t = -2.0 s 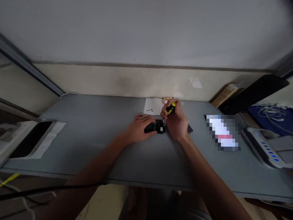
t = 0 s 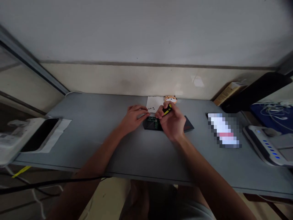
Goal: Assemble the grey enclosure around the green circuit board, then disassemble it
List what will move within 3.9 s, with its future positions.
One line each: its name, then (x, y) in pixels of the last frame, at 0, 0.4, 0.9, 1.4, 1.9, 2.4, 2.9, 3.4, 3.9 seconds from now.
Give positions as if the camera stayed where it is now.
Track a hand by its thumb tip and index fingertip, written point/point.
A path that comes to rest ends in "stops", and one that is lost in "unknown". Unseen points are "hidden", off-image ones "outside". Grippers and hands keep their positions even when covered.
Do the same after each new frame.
black and yellow screwdriver: (165, 112) (178, 107) (184, 104) (199, 107) (210, 103) (186, 109) (186, 117) (181, 114) (183, 114)
green circuit board: (156, 123) (156, 123) (156, 123) (156, 123) (161, 124) (161, 121) (165, 139) (163, 136) (163, 136)
grey enclosure lid: (187, 125) (187, 125) (187, 125) (187, 125) (187, 125) (180, 126) (177, 126) (171, 122) (173, 122)
left hand: (149, 113)/(150, 115) (153, 119)/(154, 120) (152, 118)/(152, 119) (169, 108)/(168, 109) (163, 130)/(165, 115) (163, 130)/(164, 111) (168, 146)/(170, 134) (145, 114)/(147, 113) (144, 114)/(146, 115)
right hand: (172, 99)/(168, 109) (190, 94)/(183, 104) (198, 93)/(192, 102) (211, 100)/(209, 103) (224, 92)/(217, 99) (178, 106)/(175, 109) (176, 120)/(177, 115) (172, 115)/(177, 115) (175, 112)/(178, 116)

